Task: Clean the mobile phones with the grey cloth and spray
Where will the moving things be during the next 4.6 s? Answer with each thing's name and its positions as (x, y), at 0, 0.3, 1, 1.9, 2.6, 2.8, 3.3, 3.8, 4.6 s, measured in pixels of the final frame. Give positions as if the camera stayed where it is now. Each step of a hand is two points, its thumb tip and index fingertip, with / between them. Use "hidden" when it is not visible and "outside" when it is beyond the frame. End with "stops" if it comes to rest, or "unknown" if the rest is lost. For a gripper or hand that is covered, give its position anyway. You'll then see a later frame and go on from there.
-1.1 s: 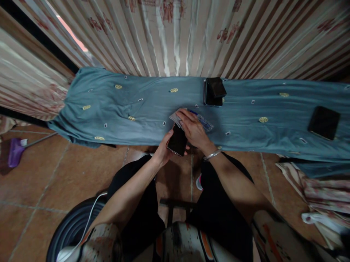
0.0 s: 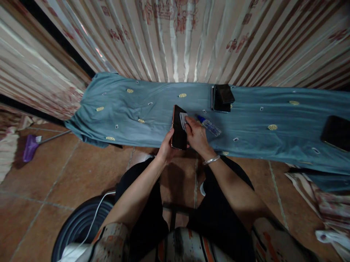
black smartphone with copper edge: (179, 127) (175, 125) (178, 127) (168, 120) (177, 124) (180, 126) (180, 126) (182, 127) (186, 135)
small grey cloth: (184, 120) (178, 126) (175, 127) (174, 136) (181, 129) (180, 131) (183, 131) (180, 130) (185, 118)
left hand: (173, 129)/(181, 125) (171, 127)/(178, 125) (167, 126)/(181, 122) (156, 120)/(173, 118) (167, 124)/(182, 123) (171, 125)/(184, 123) (170, 125)/(184, 123) (172, 125)/(184, 121) (179, 129)/(188, 127)
right hand: (186, 124)/(182, 117) (182, 131)/(176, 124) (179, 135)/(169, 126) (180, 143)/(169, 135) (185, 134)/(177, 126) (183, 133)/(176, 127) (187, 132)/(179, 128) (184, 136)/(175, 127) (190, 124)/(183, 112)

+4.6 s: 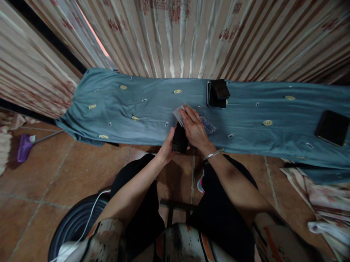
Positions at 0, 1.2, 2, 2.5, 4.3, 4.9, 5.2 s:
black smartphone with copper edge: (181, 132) (174, 122) (168, 119) (171, 121) (181, 132) (177, 128) (177, 129)
small grey cloth: (179, 115) (179, 125) (174, 139) (171, 138) (177, 114) stops
left hand: (173, 127)/(183, 124) (165, 121)/(180, 118) (154, 116)/(174, 116) (156, 119)/(177, 117) (176, 128)/(181, 122) (171, 127)/(181, 123) (172, 127)/(181, 123)
right hand: (184, 121)/(177, 109) (182, 128)/(177, 118) (176, 142)/(171, 135) (172, 141)/(167, 137) (179, 121)/(175, 109) (181, 120)/(179, 109) (182, 119)/(178, 106)

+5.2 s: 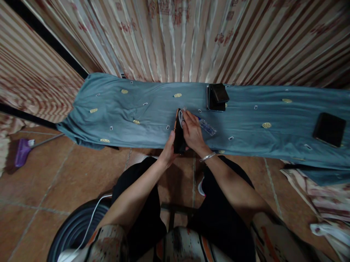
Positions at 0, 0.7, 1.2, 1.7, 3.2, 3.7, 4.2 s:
black smartphone with copper edge: (179, 132) (173, 125) (175, 126) (177, 126) (180, 131) (181, 134) (178, 128)
small grey cloth: (181, 119) (172, 127) (174, 129) (176, 130) (179, 119) (183, 117) (185, 117)
left hand: (173, 130)/(182, 127) (162, 126)/(176, 122) (166, 127)/(178, 122) (168, 127)/(179, 122) (172, 129)/(180, 123) (175, 128)/(184, 126) (168, 124)/(183, 125)
right hand: (183, 122)/(179, 110) (173, 140)/(165, 128) (176, 138)/(168, 128) (178, 136)/(169, 129) (181, 130)/(172, 119) (187, 122)/(181, 111) (187, 121)/(184, 110)

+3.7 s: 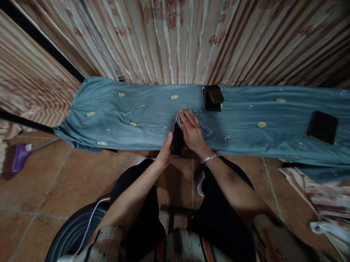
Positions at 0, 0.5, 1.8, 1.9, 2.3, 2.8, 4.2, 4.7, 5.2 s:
black smartphone with copper edge: (177, 135) (174, 129) (166, 125) (167, 124) (162, 124) (157, 123) hidden (171, 141) (171, 139)
small grey cloth: (179, 119) (181, 118) (169, 134) (167, 133) (167, 134) (170, 131) (171, 118) (172, 118) (174, 117)
left hand: (171, 129)/(180, 127) (165, 126)/(179, 127) (151, 122)/(170, 125) (152, 123)/(172, 126) (148, 122)/(168, 119) (140, 121)/(163, 119) unknown
right hand: (183, 124)/(177, 112) (183, 122)/(180, 112) (171, 143)/(162, 139) (168, 144)/(159, 138) (171, 145)/(160, 139) (174, 142)/(163, 136) (173, 133)/(163, 121) (175, 132)/(165, 121) (176, 132)/(165, 121)

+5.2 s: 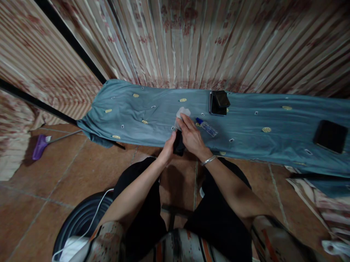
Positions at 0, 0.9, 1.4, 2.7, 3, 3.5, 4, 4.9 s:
black smartphone with copper edge: (179, 136) (179, 132) (173, 128) (173, 126) (175, 127) (176, 124) (183, 127) (189, 123)
small grey cloth: (182, 116) (186, 121) (178, 128) (180, 134) (175, 137) (179, 135) (184, 122) (192, 119)
right hand: (183, 130)/(174, 120) (187, 125)/(183, 114) (180, 133)/(176, 123) (181, 142)/(174, 138) (176, 145)/(168, 141) (179, 143)/(171, 138) (184, 133)/(177, 124) (192, 126)/(184, 123)

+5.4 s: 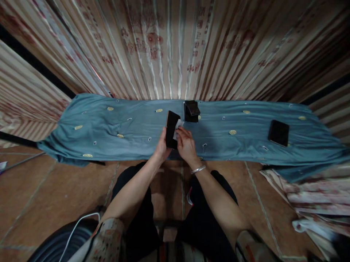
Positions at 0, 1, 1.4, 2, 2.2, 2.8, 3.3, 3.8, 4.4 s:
black smartphone with copper edge: (172, 130) (164, 134) (164, 139) (163, 142) (163, 146) (161, 141) (158, 138) (155, 136) (158, 136)
small grey cloth: (178, 128) (167, 133) (167, 125) (160, 130) (165, 127) (171, 125) (165, 131) (158, 138) (157, 133)
left hand: (165, 128)/(176, 128) (154, 130)/(166, 130) (158, 134)/(166, 129) (157, 140)/(162, 134) (160, 141)/(167, 138) (154, 137)/(164, 135) (150, 134)/(161, 132) (142, 133)/(158, 132) (148, 134)/(160, 130)
right hand: (178, 136)/(172, 131) (166, 142)/(160, 136) (167, 136)/(162, 126) (163, 145)/(152, 136) (167, 140)/(160, 129) (172, 137)/(167, 124) (167, 141)/(163, 129) (161, 149)/(153, 140) (159, 145)/(151, 134)

